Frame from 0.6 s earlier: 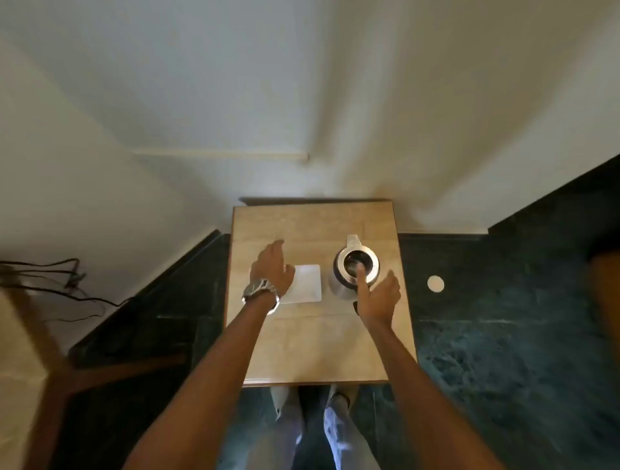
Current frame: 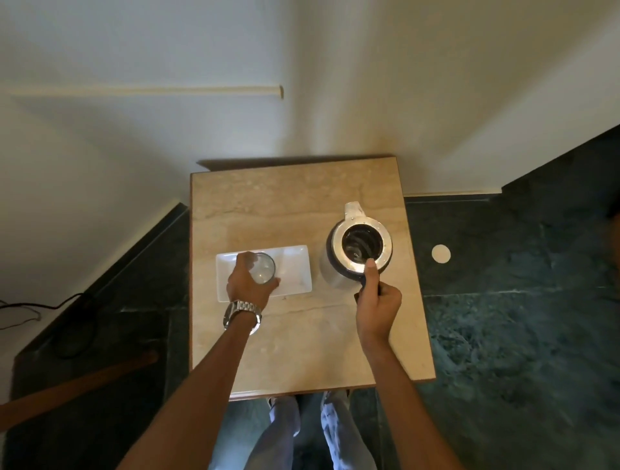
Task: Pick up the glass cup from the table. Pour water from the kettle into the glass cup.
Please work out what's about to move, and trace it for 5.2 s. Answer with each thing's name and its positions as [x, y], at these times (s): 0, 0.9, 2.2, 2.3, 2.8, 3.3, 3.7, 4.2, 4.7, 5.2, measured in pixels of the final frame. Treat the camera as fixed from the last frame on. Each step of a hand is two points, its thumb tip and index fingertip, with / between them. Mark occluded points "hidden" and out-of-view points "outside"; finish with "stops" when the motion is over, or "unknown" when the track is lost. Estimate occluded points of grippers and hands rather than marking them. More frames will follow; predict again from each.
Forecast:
small clear glass cup: [261, 268] [148, 233] [57, 341] [60, 344] [74, 364] [91, 378] [113, 384] [122, 389] [125, 399] [133, 412]
stainless steel kettle: [356, 251] [368, 262] [433, 415] [445, 413] hidden hidden hidden hidden hidden hidden
left hand: [282, 281]/[256, 259] [223, 299]/[145, 189] [140, 427]/[49, 264] [145, 430]/[54, 266] [164, 455]/[72, 289] [178, 469]/[91, 299] outside/[116, 309] outside/[117, 311] outside/[121, 323] outside/[128, 339]

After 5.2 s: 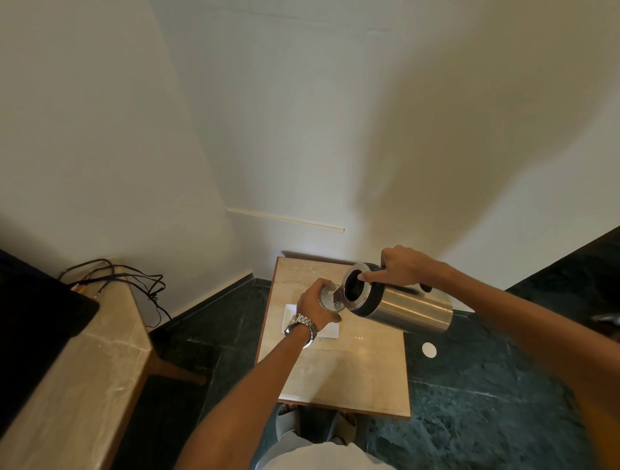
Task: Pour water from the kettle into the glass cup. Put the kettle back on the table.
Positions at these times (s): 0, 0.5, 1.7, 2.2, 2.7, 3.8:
small clear glass cup: [332, 298] [332, 299] [333, 301] [332, 297] [326, 287] [307, 311]
stainless steel kettle: [398, 300] [399, 300] [399, 302] [395, 302] [371, 297] [367, 306]
left hand: [345, 315]/[332, 286] [346, 317]/[333, 287] [347, 319]/[333, 289] [348, 312]/[333, 285] [340, 300]/[324, 277] [318, 322]/[306, 304]
right hand: [359, 271]/[386, 274] [358, 272]/[385, 274] [358, 274]/[384, 274] [369, 271]/[394, 278] [386, 284]/[391, 314] [375, 312]/[366, 325]

